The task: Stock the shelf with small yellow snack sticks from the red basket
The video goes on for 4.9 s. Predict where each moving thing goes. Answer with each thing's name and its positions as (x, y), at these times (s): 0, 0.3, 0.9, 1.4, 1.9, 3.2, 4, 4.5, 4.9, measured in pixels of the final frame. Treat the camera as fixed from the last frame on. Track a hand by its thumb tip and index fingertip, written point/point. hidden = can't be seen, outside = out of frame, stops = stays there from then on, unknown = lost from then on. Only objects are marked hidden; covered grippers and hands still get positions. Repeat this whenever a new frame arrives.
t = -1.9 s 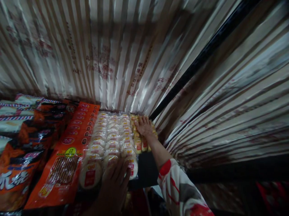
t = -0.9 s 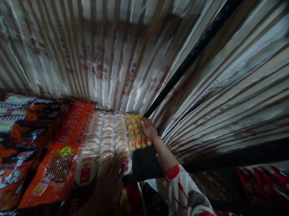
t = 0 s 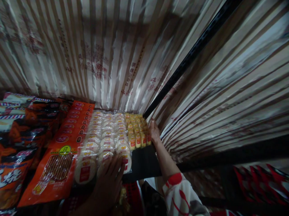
left hand: (124, 180)/(126, 163) (121, 180)/(127, 165) (123, 173)/(129, 161) (144, 140)/(144, 131) (143, 134)/(141, 127) (142, 128)/(136, 120) (143, 126)/(138, 118) (144, 125)/(140, 118) (142, 122)/(136, 117)
right hand: (153, 122)/(151, 120) (156, 135)/(154, 129) (144, 143)/(150, 136) (139, 142)/(149, 134) (138, 143)/(153, 135) (135, 142)/(149, 134) stops

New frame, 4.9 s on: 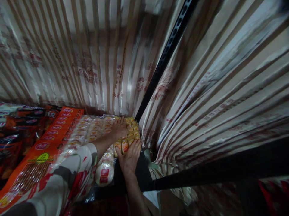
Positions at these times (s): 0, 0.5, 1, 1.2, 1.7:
left hand: (130, 125)/(125, 119) (128, 124)/(121, 119) (133, 126)/(128, 120) (135, 124)/(130, 118) (138, 125)/(134, 118)

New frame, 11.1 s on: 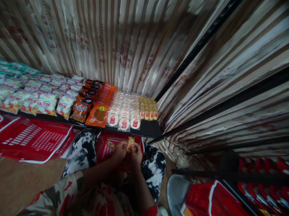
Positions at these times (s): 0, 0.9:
small yellow snack stick packet: (131, 144) (145, 136)
left hand: (125, 146)/(128, 146) (139, 139)/(142, 139)
right hand: (133, 145)/(133, 143) (143, 138)/(146, 136)

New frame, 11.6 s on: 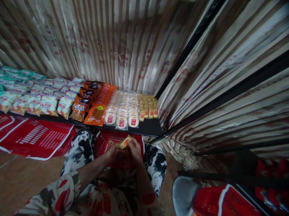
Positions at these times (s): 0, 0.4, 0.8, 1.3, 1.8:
small yellow snack stick packet: (125, 143) (128, 141) (133, 138) (135, 135) (142, 132)
right hand: (128, 141)/(128, 138) (133, 140)/(133, 139) (138, 140)/(137, 139) (139, 140)/(139, 138) (142, 137)/(145, 132)

